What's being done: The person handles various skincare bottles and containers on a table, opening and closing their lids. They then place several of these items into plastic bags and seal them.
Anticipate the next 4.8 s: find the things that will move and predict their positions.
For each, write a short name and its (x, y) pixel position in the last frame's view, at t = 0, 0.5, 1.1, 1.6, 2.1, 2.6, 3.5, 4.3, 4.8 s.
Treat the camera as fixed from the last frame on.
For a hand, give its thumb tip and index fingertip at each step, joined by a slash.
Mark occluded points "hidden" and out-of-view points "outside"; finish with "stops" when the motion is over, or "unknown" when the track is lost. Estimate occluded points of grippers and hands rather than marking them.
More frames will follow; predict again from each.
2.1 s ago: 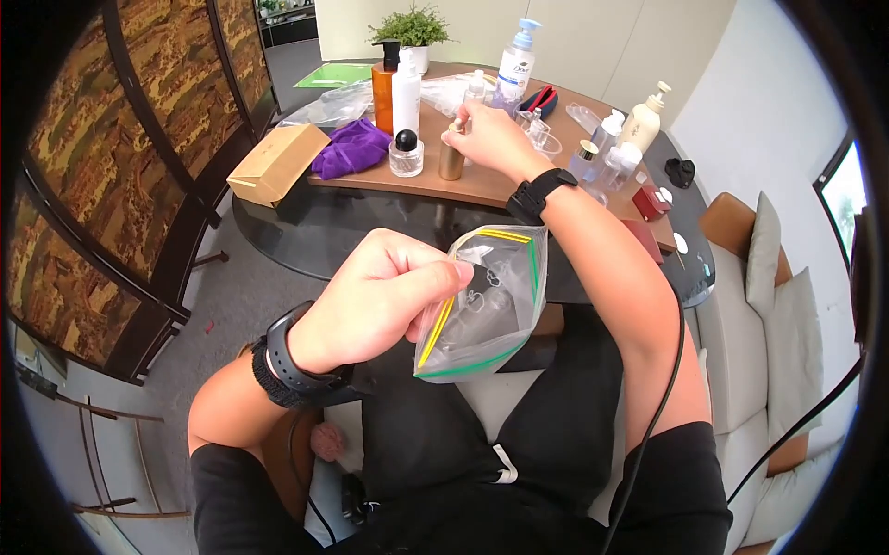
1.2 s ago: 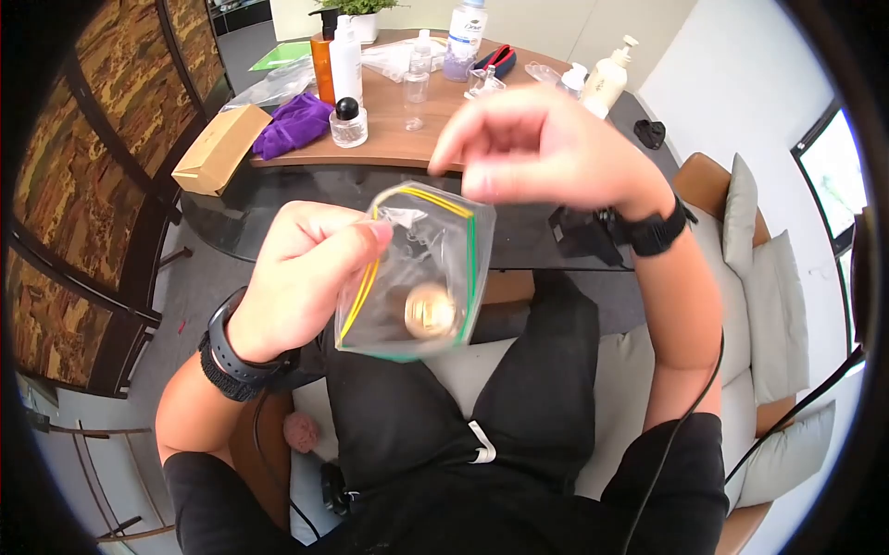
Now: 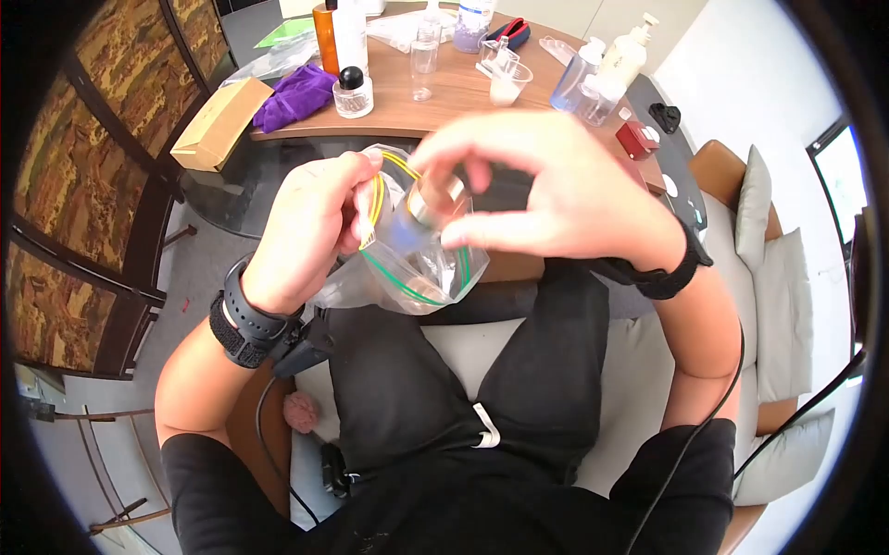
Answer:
zip bag with yellow and green seal: (410, 250) (422, 243) (418, 245) (429, 246) (428, 246) (431, 246) (410, 278) (351, 285) (362, 254)
small frosted bottle with metallic cap: (421, 215) (422, 263) (420, 259) hidden hidden hidden hidden hidden hidden
clear bottle with narrow white cap: (593, 100) (585, 100) (480, 166) (426, 249) (438, 239) (436, 243) hidden hidden hidden
clear bottle with wide white cap: (607, 100) (607, 100) (607, 100) (607, 100) (609, 99) (610, 99) (440, 206) (364, 273) (376, 274)
left hand: (366, 149)/(358, 209) (380, 164)/(364, 227) (380, 163)/(368, 222) (383, 160)/(363, 233) (382, 165)/(364, 227) (383, 162)/(366, 229) (392, 178)/(376, 232) (343, 167)/(320, 237) (277, 123)/(270, 201)
right hand: (463, 212)/(437, 157) (587, 88)/(597, 74) (496, 160)/(501, 117) (579, 126)/(584, 107) (580, 128)/(580, 107) (605, 90)/(614, 79) (522, 230)/(496, 114) (410, 290)/(379, 256) (470, 206)/(478, 119)

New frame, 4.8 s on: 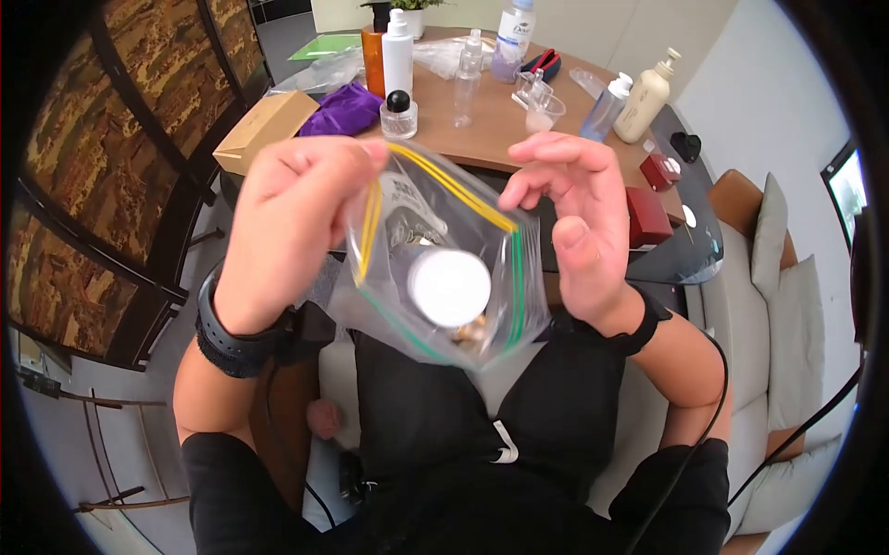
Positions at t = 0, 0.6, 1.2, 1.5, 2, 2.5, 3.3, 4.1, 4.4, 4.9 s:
zip bag with yellow and green seal: (438, 264) (370, 179) (347, 191) stops
clear bottle with wide white cap: (444, 283) (383, 215) (352, 179) (352, 179) (352, 179) hidden hidden hidden hidden hidden
plain clear zip bag: (326, 72) (326, 72) (326, 72) (344, 65) (312, 8) (463, 272) (474, 252) (570, 236) (570, 290) (595, 320)
left hand: (365, 141)/(354, 210) (373, 134)/(362, 150) (335, 88)/(324, 86) (341, 91)/(331, 69) (256, 9)/(256, 10) (308, 213)/(325, 193) (398, 179)/(412, 150) (427, 219)/(404, 172) (581, 342)/(570, 341) (597, 299)/(592, 325)
right hand: (529, 230)/(536, 158) (474, 222)/(479, 208) (499, 236)/(504, 209) (499, 234)/(505, 207) (501, 235)/(508, 209) (541, 200)/(522, 203) (600, 253)/(576, 242) (644, 251)/(639, 240) (615, 311)/(617, 287) (601, 317)/(594, 309)

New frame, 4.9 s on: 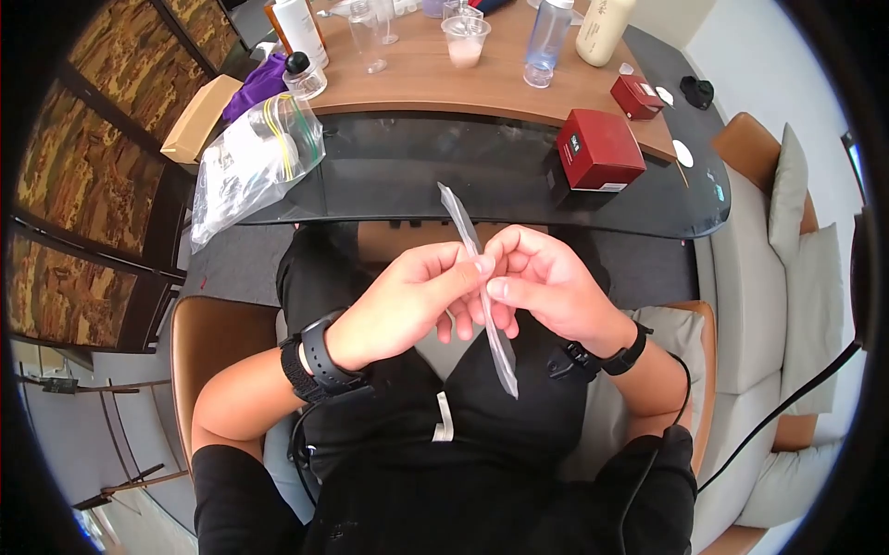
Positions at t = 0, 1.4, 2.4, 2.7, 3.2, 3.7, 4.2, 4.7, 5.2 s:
plain clear zip bag: (481, 289) (499, 301) (409, 292) (353, 296) (288, 297) (289, 278) (297, 295) (294, 284) (295, 269)
clear plastic bottle: (368, 40) (368, 40) (368, 40) (368, 40) (368, 40) (368, 40) (368, 40) (368, 40) (302, 208)
left hand: (483, 259)/(485, 294) (475, 247)/(494, 303) (330, 302)/(308, 323) (283, 331)/(265, 324) (275, 336)/(256, 309) (249, 293)/(248, 276) (250, 296)/(254, 290) (250, 294)/(260, 292) (256, 285)/(265, 276)
right hand: (492, 285)/(487, 272) (496, 292)/(506, 270) (510, 270)/(527, 252) (396, 283)/(409, 263) (307, 265)/(313, 238) (308, 262)/(305, 239) (302, 127)/(316, 105) (354, 22)/(351, 7) (259, 167)/(230, 138)

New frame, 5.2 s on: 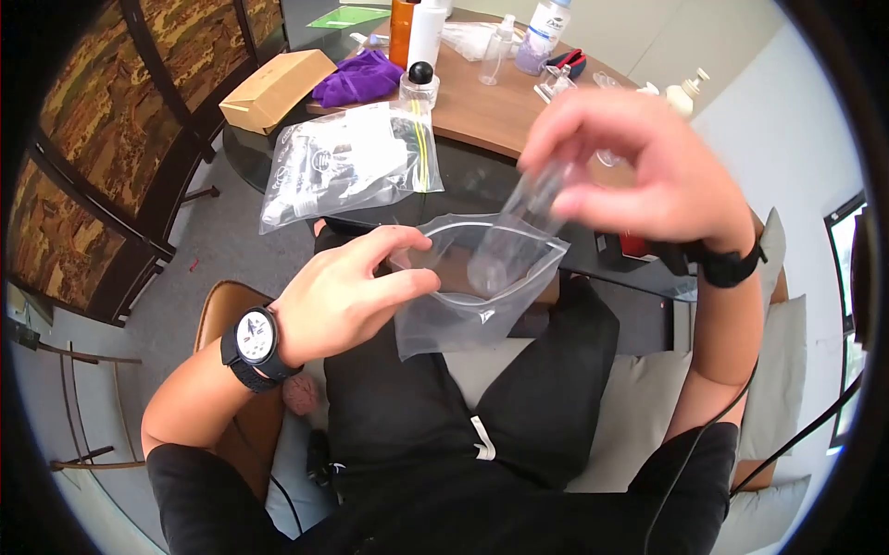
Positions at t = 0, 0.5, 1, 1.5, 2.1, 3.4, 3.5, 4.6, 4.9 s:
plain clear zip bag: (472, 284) (477, 296) (475, 300) (471, 289) (432, 311) (427, 277) (417, 295) (423, 276) (418, 302)
clear plastic bottle: (517, 233) (467, 303) (464, 307) hidden hidden hidden hidden hidden hidden
glass perfume bottle with round black cap: (420, 86) (420, 86) (448, 100) (514, 193) (437, 302) hidden hidden hidden hidden
slim clear spray bottle: (497, 51) (497, 51) (497, 51) (497, 51) (497, 51) (491, 165) (447, 245) hidden hidden
white spray bottle: (426, 31) (426, 31) (426, 31) (426, 31) (426, 31) (426, 31) (426, 31) (453, 42) (459, 194)
left hand: (392, 290)/(426, 284) (396, 303)/(430, 298) (396, 307)/(432, 302) (400, 290)/(423, 284) (402, 305)/(425, 294) (388, 289)/(420, 276) stops
right hand: (566, 200)/(534, 155) (445, 91)/(439, 69) (448, 104)/(439, 82) (550, 186)/(517, 155) (467, 277)/(446, 266) (516, 138)/(504, 108) (472, 250)/(444, 218) (468, 10)/outside (484, 234)/(439, 153)

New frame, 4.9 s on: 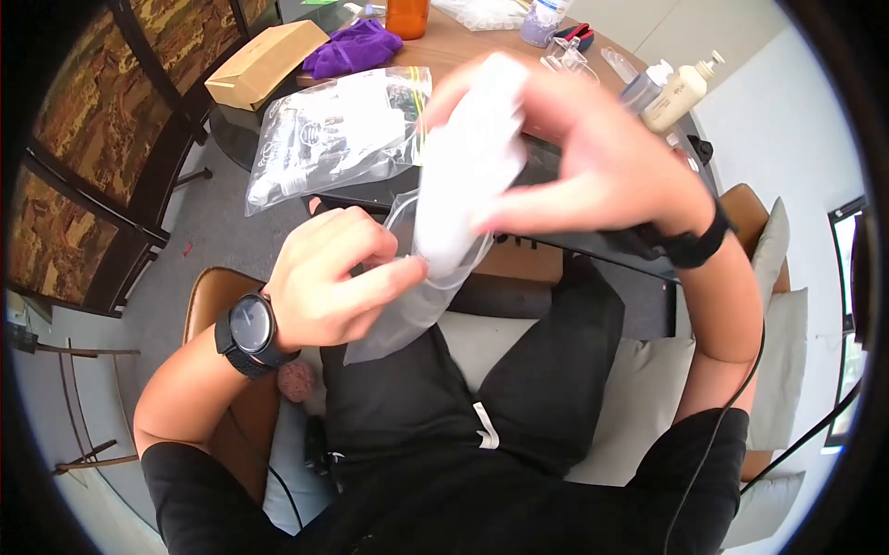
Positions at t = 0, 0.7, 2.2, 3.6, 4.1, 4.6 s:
plain clear zip bag: (417, 289) (407, 298) (422, 282) (417, 307) (409, 316) (424, 327)
white spray bottle: (465, 166) (430, 174) (430, 283) (427, 291) (381, 254) (419, 289)
blue bottle with white pump: (643, 89) (643, 89) (643, 89) (489, 174) (427, 248) (467, 262)
left hand: (384, 277)/(415, 266) (377, 281)/(408, 271) (382, 299)/(409, 298) (367, 312)/(401, 308) (377, 325)/(407, 321) (383, 329)/(413, 326)
right hand: (495, 213)/(442, 117) (456, 198)/(411, 112) (493, 125)/(476, 112) (576, 103)/(536, 14) (449, 210)/(428, 162) (481, 246)/(449, 204)

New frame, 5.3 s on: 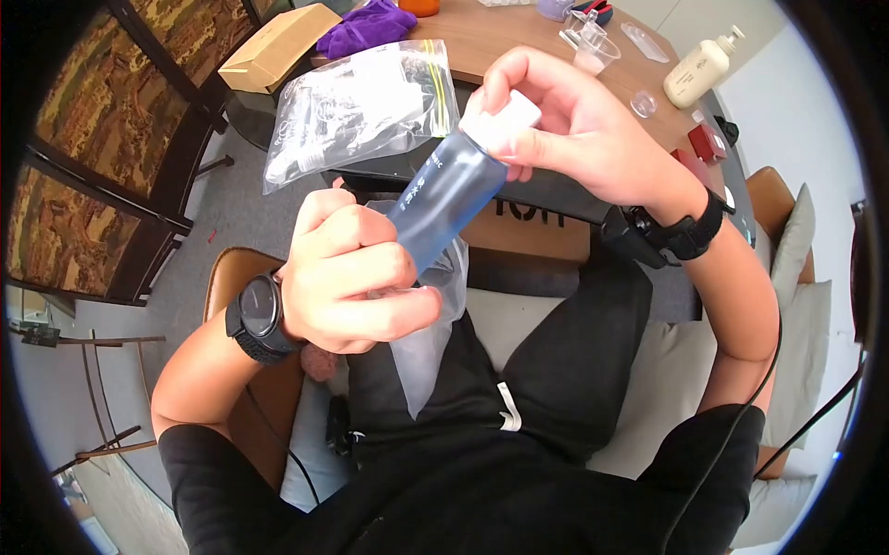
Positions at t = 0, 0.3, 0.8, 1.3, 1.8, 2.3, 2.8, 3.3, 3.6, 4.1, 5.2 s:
plain clear zip bag: (424, 326) (447, 301) (437, 324) (434, 323) (432, 303) (466, 224) (554, 174) (632, 79) (688, 139) (612, 172) (608, 157)
glass perfume bottle with round black cap: hidden (462, 295) hidden hidden hidden (529, 262) (648, 267) (661, 138) hidden hidden hidden
white spray bottle: hidden hidden hidden hidden hidden (493, 214) (573, 172) (628, 72) (628, 111) (624, 156) (614, 133)
blue bottle with white pump: (447, 191) (447, 245) (443, 275) (435, 254) (432, 280) (437, 242) (486, 177) (599, 55) (599, 120) (593, 185) (617, 184)
large red box: (690, 168) (690, 168) (690, 168) (690, 168) (690, 168) (690, 168) (690, 168) (690, 168) (690, 168) hidden (726, 194)
left hand: (399, 308)/(428, 302) (403, 314)/(434, 306) (411, 299)/(434, 312) (414, 303)/(435, 316) (395, 295)/(414, 307) (361, 244)/(376, 237) (377, 87)/(400, 74) outside (686, 143)/(714, 142) (650, 234)/(666, 228) (579, 251)/(629, 223)
right hand: (489, 155)/(480, 121) (466, 235)/(456, 199) (464, 280)/(430, 247) (452, 267)/(436, 221) (502, 286)/(430, 241) (583, 220)/(579, 220) (709, 126)/(707, 111) (715, 62)/(712, 56) (700, 123)/(707, 118) (685, 186)/(682, 179) (686, 211)/(709, 173)

